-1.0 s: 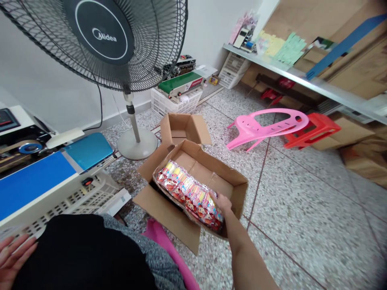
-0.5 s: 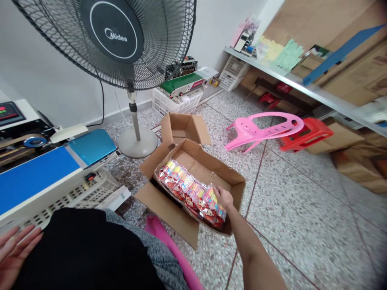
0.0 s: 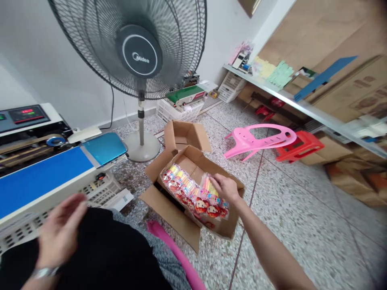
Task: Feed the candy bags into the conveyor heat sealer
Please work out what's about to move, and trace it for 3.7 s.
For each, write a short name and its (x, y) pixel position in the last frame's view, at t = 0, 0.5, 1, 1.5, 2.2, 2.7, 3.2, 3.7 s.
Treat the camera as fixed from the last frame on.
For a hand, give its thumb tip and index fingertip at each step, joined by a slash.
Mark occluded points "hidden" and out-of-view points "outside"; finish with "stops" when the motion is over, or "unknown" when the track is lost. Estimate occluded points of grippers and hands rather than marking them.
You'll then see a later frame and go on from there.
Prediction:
bunch of colorful candy bags: (212, 200) (126, 209) (64, 222) (6, 222) outside outside outside outside
single colorful candy bag: hidden hidden hidden hidden hidden (20, 181) (15, 179) (83, 153)
right hand: (211, 180)/(212, 183) (102, 182)/(117, 176) (1, 204)/(15, 183) (39, 195)/(33, 187) (34, 183)/(38, 183) (32, 177)/(38, 175) (28, 173)/(32, 174) (84, 142)/(86, 146)

